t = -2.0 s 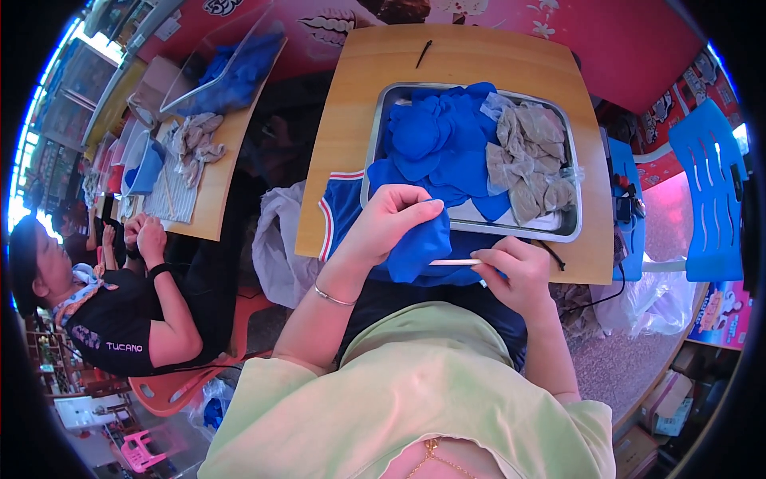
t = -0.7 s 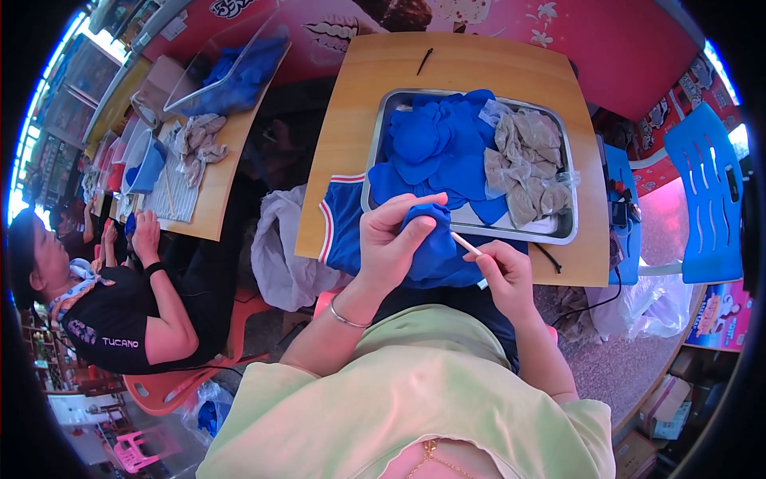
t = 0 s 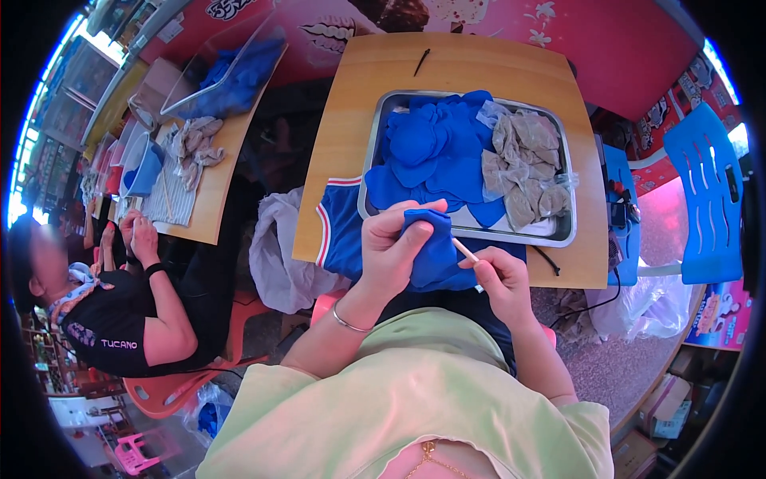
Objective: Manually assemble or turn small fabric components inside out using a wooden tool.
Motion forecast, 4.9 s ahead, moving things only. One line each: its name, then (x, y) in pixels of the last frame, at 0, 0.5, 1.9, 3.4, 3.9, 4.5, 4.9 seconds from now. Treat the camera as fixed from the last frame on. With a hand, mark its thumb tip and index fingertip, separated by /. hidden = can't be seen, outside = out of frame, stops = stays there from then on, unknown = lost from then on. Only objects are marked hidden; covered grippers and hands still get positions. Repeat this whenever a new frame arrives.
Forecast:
small blue fabric piece: (431, 243) (433, 244) (424, 226) (426, 224) (432, 230) (431, 234) (435, 239)
left hand: (429, 221)/(440, 214) (440, 232)/(450, 216) (423, 216)/(432, 196) (425, 223)/(426, 198) (426, 228)/(429, 204) (422, 228)/(427, 207) (434, 238)/(435, 215)
right hand: (477, 261)/(467, 261) (478, 255)/(473, 255) (484, 251)/(479, 249) (480, 252)/(474, 253) (480, 253)/(474, 254) (482, 256)/(477, 254) (477, 265)/(470, 266)

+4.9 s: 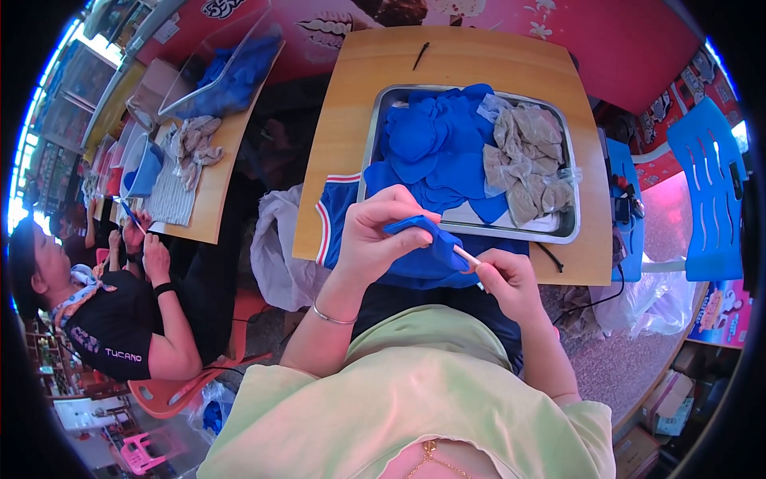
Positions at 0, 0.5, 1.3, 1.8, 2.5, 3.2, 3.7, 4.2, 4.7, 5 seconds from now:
small blue fabric piece: (436, 238) (439, 236) (434, 234) (437, 254) (436, 252) (437, 256) (446, 259) (447, 250) stops
left hand: (434, 237)/(435, 213) (437, 234)/(435, 210) (429, 231)/(429, 207) (434, 251)/(440, 235) (429, 243)/(435, 227) (417, 244)/(433, 231) (426, 248)/(436, 234) (433, 236)/(438, 223) (434, 223)/(442, 215) (439, 231)/(445, 216)
right hand: (480, 264)/(473, 265) (479, 262)/(473, 261) (480, 262)/(469, 263) (476, 274)/(465, 288) (471, 275)/(462, 281) (474, 272)/(467, 274) (479, 266)/(478, 257) (483, 255)/(480, 248) (483, 258)/(473, 262) (489, 254)/(488, 248)

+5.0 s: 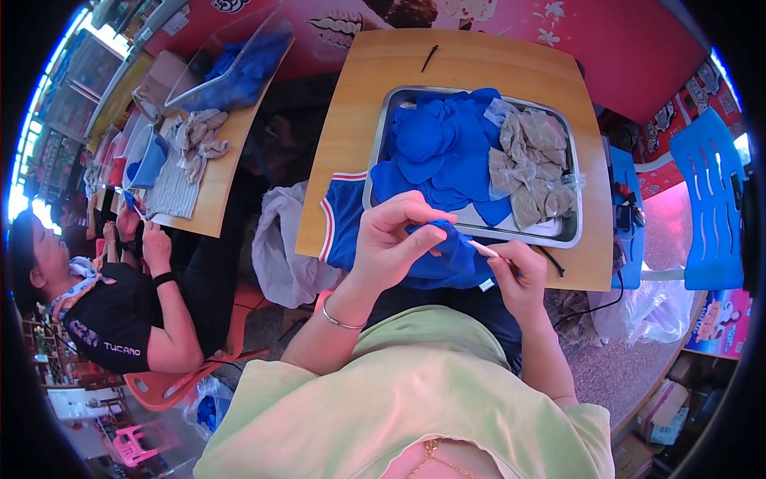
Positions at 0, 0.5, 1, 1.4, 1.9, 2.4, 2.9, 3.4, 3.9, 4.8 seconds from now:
small blue fabric piece: (455, 249) (453, 256) (452, 251) (450, 246) (447, 251) (448, 250) (452, 249) (444, 239) (452, 238) (445, 231)
wooden stick: (485, 250) (481, 265) (477, 268) (478, 257) (473, 265) (476, 256) (479, 269) (478, 252) (484, 255) (477, 253)
left hand: (446, 230)/(452, 216) (451, 241)/(455, 227) (447, 235)/(450, 223) (438, 220)/(443, 203) (441, 228)/(446, 217) (441, 227)/(445, 209) (456, 225)/(455, 214) (450, 218)/(447, 204) (444, 218)/(440, 205) (436, 223)/(442, 197)
right hand: (492, 256)/(491, 249) (482, 269)/(474, 274) (481, 268)/(471, 279) (481, 261)/(475, 254) (477, 270)/(467, 274) (480, 258)/(475, 251) (479, 266)/(469, 267) (480, 256)/(475, 255) (484, 262)/(474, 264) (482, 256)/(475, 252)

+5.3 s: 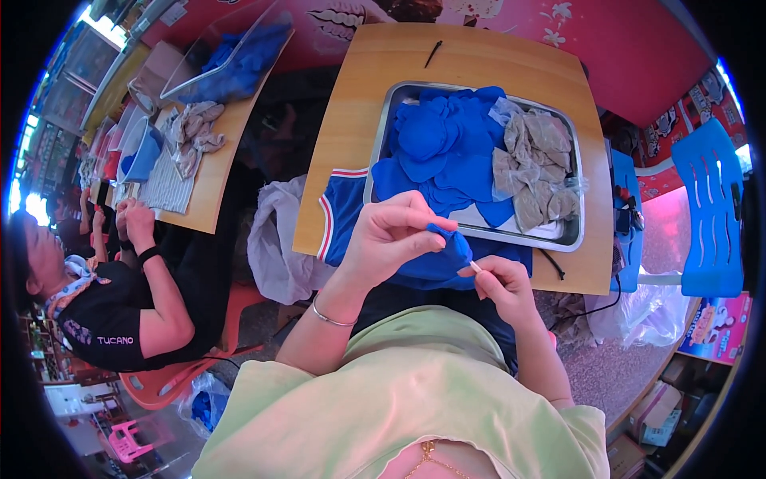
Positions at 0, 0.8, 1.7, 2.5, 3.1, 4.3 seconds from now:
small blue fabric piece: (455, 248) (455, 251) (459, 246) (458, 235) (467, 240) (478, 270)
wooden stick: (475, 267) (473, 268) (479, 263) (473, 259) (474, 264) (528, 250)
left hand: (445, 239)/(452, 219) (454, 247)/(461, 228) (452, 246)/(461, 230) (453, 235)/(454, 225) (469, 241)/(457, 236) (475, 255)/(474, 250)
right hand: (479, 270)/(466, 269) (479, 276)/(465, 275) (483, 268)/(471, 259) (477, 266)/(468, 255) (477, 269)/(462, 271) (494, 289)/(510, 253)

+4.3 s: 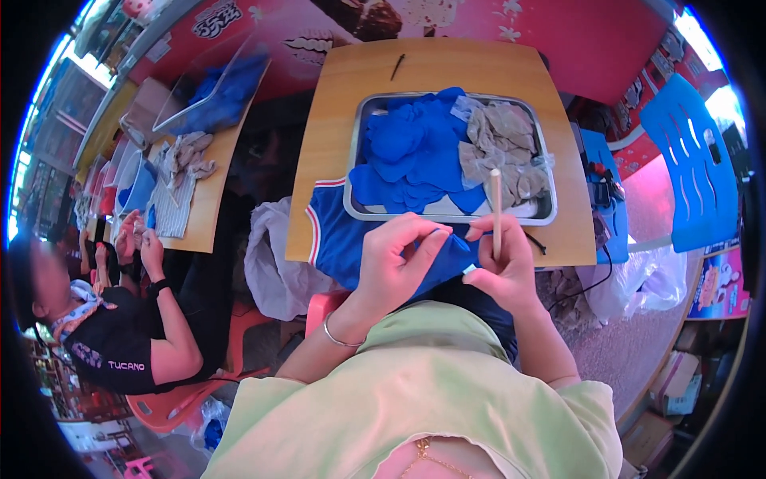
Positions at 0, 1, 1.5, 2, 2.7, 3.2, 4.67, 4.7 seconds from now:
small blue fabric piece: (455, 249) (385, 176) stops
wooden stick: (497, 222) (459, 176) (463, 168) stops
beige sheer fabric piece: (522, 182) (522, 182) (510, 188) (495, 188) (477, 193) (459, 211) (460, 202) (460, 203)
left hand: (445, 230)/(445, 227) (392, 175)/(380, 156) (391, 179)/(384, 154) (471, 210)/(470, 177) (441, 194)/(440, 200) (394, 179)/(460, 172) (434, 189)/(441, 186) (435, 189)/(441, 186)
right hand: (469, 261)/(479, 226) (474, 204)/(476, 174) (541, 189)/(532, 172) (507, 167)/(499, 160) (486, 151)/(490, 162) (462, 185)/(467, 173) (485, 176)/(475, 167) (487, 177)/(478, 166)

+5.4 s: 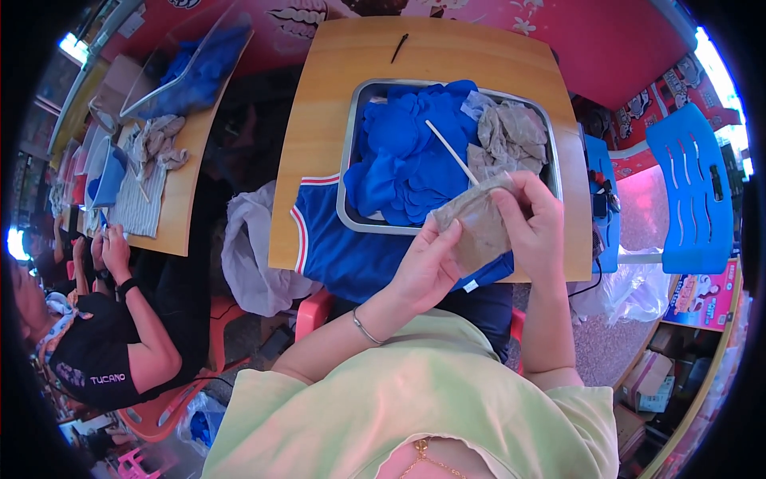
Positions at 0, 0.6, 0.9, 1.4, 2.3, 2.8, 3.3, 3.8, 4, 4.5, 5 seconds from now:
small blue fabric piece: (378, 183) (378, 183) (378, 183) (382, 172) (381, 188) (434, 211) (436, 211) (449, 223) (447, 222) (450, 220) (451, 216)
beige sheer fabric piece: (476, 224) (462, 247) (445, 254) (461, 246) (453, 257) (441, 266) (442, 259) (446, 260) (447, 259) (453, 249) (457, 246)
left hand: (459, 218)/(468, 200) (457, 231)/(465, 212) (449, 249)/(458, 222) (401, 200)/(410, 193) (388, 209)/(383, 208) (424, 229)/(426, 222) (429, 234)/(436, 227) (431, 239)/(435, 234) (432, 242)/(434, 236) (444, 263)/(439, 236) (444, 249)/(435, 231)
right hand: (500, 192)/(502, 185) (466, 277)/(493, 178) (445, 282)/(452, 208) (466, 255)/(474, 234) (465, 263)/(470, 244) (453, 271)/(455, 252) (457, 262)/(456, 245) (456, 262)/(458, 250) (459, 258)/(462, 246) (462, 247)/(468, 241) (456, 248)/(468, 236)

